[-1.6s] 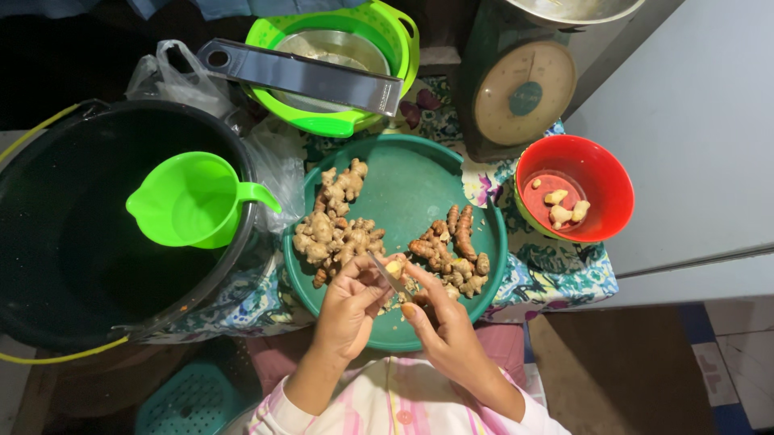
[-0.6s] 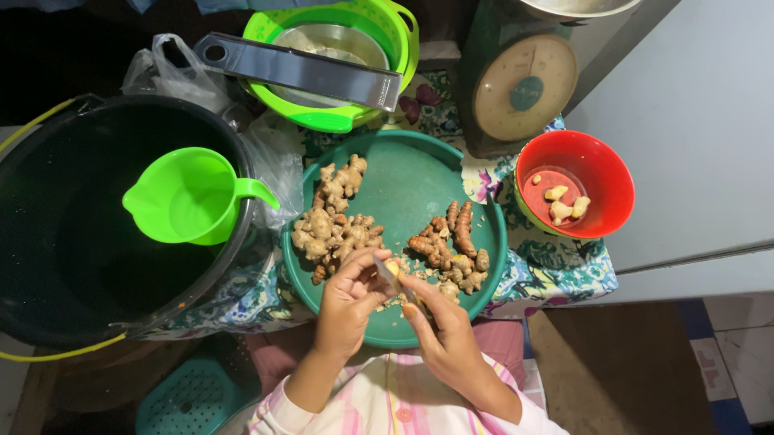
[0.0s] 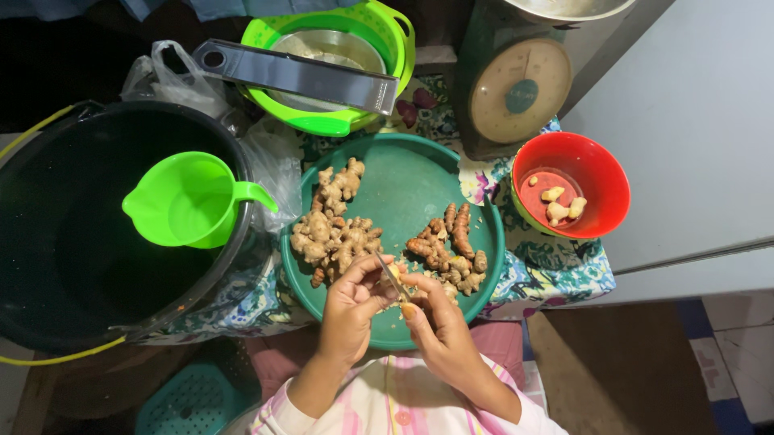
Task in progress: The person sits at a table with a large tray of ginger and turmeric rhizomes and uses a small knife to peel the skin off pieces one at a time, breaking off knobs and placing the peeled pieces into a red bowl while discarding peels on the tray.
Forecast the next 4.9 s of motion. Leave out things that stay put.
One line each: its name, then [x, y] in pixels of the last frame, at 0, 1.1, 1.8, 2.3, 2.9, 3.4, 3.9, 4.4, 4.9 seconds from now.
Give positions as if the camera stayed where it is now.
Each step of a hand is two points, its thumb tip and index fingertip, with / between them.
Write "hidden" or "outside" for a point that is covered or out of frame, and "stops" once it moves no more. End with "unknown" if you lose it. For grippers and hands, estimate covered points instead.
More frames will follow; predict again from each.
small paring knife: [404, 294] [402, 291] [435, 286] [403, 291] [403, 292] [405, 293] [409, 281] [403, 292] [405, 293]
left hand: [392, 293]/[389, 260] [393, 291]/[394, 267] [378, 274]/[393, 258] [385, 281]/[387, 259] [388, 284]/[386, 261] [394, 292]/[391, 269] [397, 291]/[392, 274] [380, 278]/[386, 262] [380, 277]/[388, 268]
right hand: [408, 308]/[404, 279] [406, 304]/[405, 276] [442, 278]/[427, 261] [408, 309]/[411, 269] [407, 307]/[406, 269] [409, 303]/[407, 270] [417, 296]/[416, 273] [411, 312]/[408, 272] [409, 305]/[405, 274]

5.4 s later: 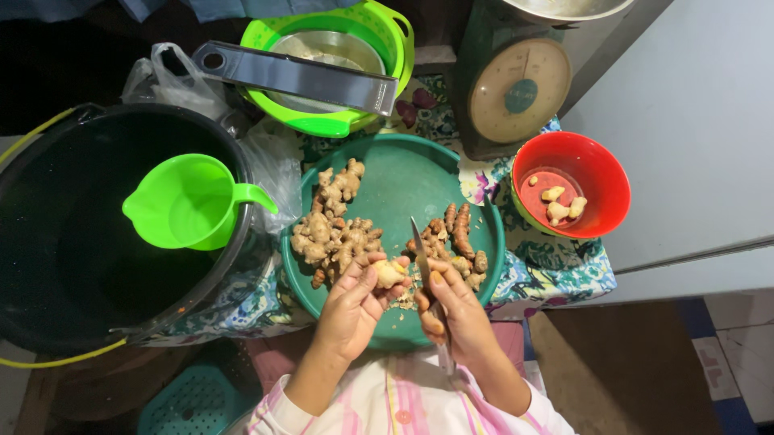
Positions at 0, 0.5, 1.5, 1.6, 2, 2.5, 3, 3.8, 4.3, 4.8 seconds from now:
small paring knife: [429, 290] [414, 291] [415, 295] [422, 297] [413, 297] [405, 298] [427, 299] [401, 298] stops
left hand: [373, 270]/[382, 257] [386, 287]/[383, 249] [390, 288]/[397, 259] [386, 288]/[393, 258] [384, 290]/[390, 256] [394, 296]/[399, 262] [386, 284]/[402, 258] [388, 292]/[388, 251] [383, 301]/[395, 259] [389, 294]/[391, 260]
right hand: [438, 277]/[422, 266] [422, 297]/[420, 273] [420, 294]/[410, 276] [432, 292]/[418, 275] [419, 313]/[414, 276] [410, 312]/[406, 287] [437, 292]/[420, 277] [408, 316]/[403, 280] [408, 316]/[402, 285] [404, 307]/[402, 281]

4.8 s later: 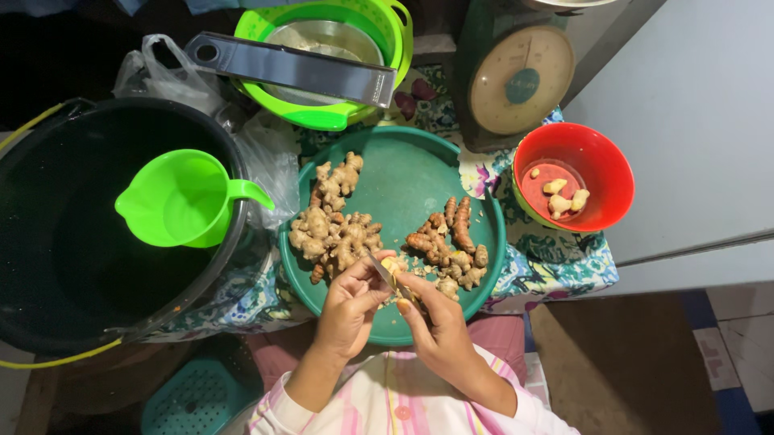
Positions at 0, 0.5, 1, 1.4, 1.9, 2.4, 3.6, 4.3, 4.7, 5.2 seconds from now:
small paring knife: [398, 291] [397, 292] [402, 290] [413, 292] [436, 282] [404, 292] [404, 297] stops
partly peeled ginger piece: [391, 267] [387, 267] [392, 273] [396, 284] [390, 270] [386, 263] [386, 270] [389, 269] stops
left hand: [388, 290]/[390, 256] [386, 289]/[386, 253] [390, 291]/[394, 261] [389, 294]/[397, 265] [379, 273]/[392, 251] [378, 276]/[381, 249] [376, 278]/[388, 255] [385, 285]/[390, 248] [391, 288]/[395, 253] [393, 290]/[396, 255]
right hand: [403, 304]/[401, 277] [406, 308]/[401, 273] [409, 301]/[404, 272] [414, 295]/[406, 273] [444, 267]/[427, 250] [410, 309]/[405, 273] [403, 310]/[403, 277] [411, 314]/[407, 277] [409, 305]/[410, 280] [409, 308]/[408, 279]

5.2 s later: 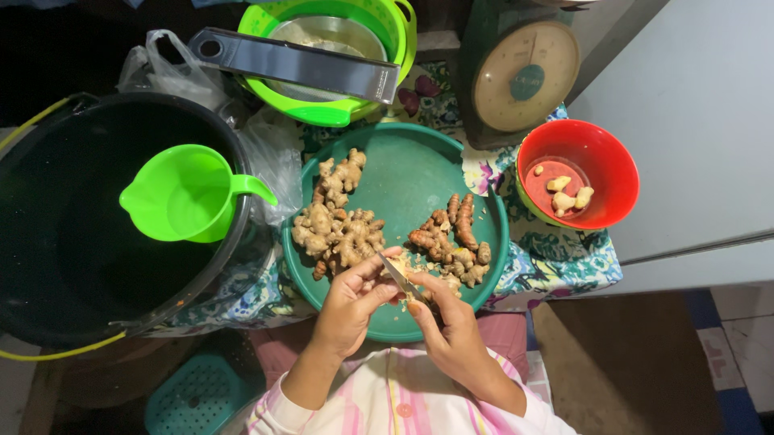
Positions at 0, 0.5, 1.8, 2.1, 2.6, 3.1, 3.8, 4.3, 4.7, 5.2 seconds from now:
small paring knife: [412, 291] [416, 291] [416, 291] [424, 295] [436, 292] [410, 299] [404, 291] [439, 284] [420, 290] [403, 300]
left hand: [396, 286]/[399, 251] [398, 283]/[399, 249] [392, 280]/[392, 265] [387, 274]/[389, 259] [382, 273]/[386, 246] [382, 297]/[395, 256] [392, 284]/[395, 247] [383, 268]/[395, 243] [378, 270]/[394, 246] [388, 293]/[395, 252]
right hand: [412, 304]/[411, 275] [419, 294]/[411, 266] [426, 294]/[409, 270] [435, 294]/[415, 274] [438, 282]/[432, 266] [416, 316]/[407, 282] [412, 304]/[404, 271] [442, 278]/[428, 260] [422, 301]/[420, 265] [408, 319]/[410, 266]

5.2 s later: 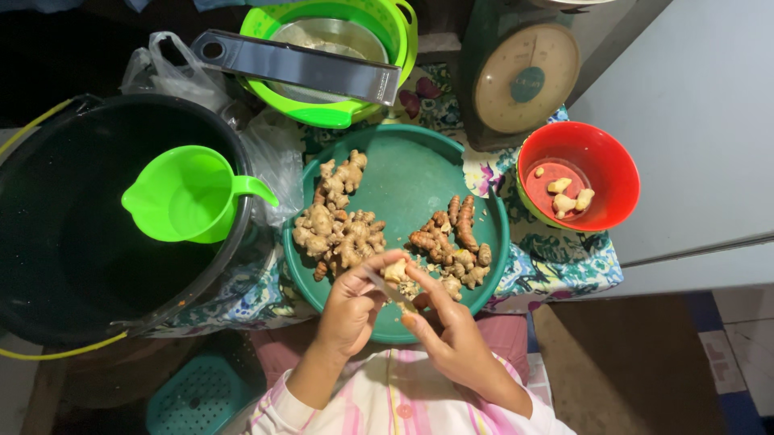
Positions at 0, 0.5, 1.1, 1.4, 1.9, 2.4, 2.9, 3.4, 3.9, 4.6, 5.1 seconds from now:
small paring knife: [403, 301] [404, 301] [402, 301] [402, 299] [411, 301] [409, 300] [432, 294] [409, 301] [408, 303] [437, 305] [410, 303]
left hand: [388, 294]/[395, 253] [385, 286]/[387, 242] [375, 293]/[388, 253] [384, 288]/[386, 247] [391, 286]/[386, 258] [394, 289]/[390, 262] [392, 277]/[398, 257] [391, 288]/[396, 258] [394, 293]/[401, 268] [397, 285]/[405, 257] [392, 299]/[403, 261]
right hand: [408, 320]/[410, 267] [412, 320]/[409, 275] [410, 320]/[400, 285] [408, 313]/[398, 284] [417, 319]/[412, 273] [414, 315]/[410, 278] [436, 295]/[425, 260] [416, 318]/[412, 277] [413, 320]/[414, 282] [440, 303]/[434, 282] [419, 322]/[412, 285]

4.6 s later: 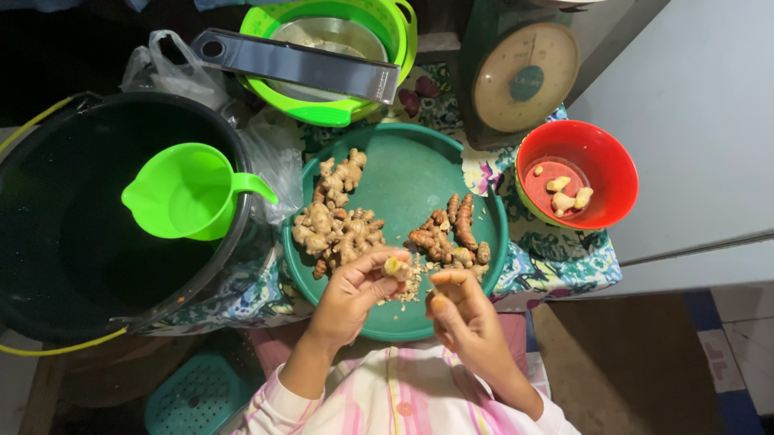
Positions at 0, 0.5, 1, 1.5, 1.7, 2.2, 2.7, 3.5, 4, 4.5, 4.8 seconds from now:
small paring knife: [435, 302] [409, 299] [409, 299] [408, 307] [411, 302] [426, 299] [419, 295] [438, 296] [419, 294] [454, 288] [448, 284]
partly peeled ginger piece: [397, 268] [397, 273] [397, 275] [399, 288] [396, 289] [396, 278] [393, 279] [403, 275] [398, 279] [406, 273] [404, 275]
left hand: [396, 281]/[404, 254] [391, 296]/[402, 258] [391, 294]/[404, 265] [391, 305]/[407, 283] [396, 306]/[410, 282] [406, 291]/[411, 268] [404, 295]/[405, 269] [397, 277]/[403, 262] [399, 284]/[407, 268] [397, 277]/[408, 262] [392, 276]/[410, 256]
right hand: [438, 299]/[433, 279] [418, 318]/[410, 281] [416, 319]/[412, 284] [419, 326]/[409, 297] [417, 318]/[412, 296] [431, 309]/[424, 284] [427, 312]/[416, 280] [439, 293]/[441, 275] [426, 308]/[414, 272] [455, 284]/[442, 260] [453, 282]/[443, 259]

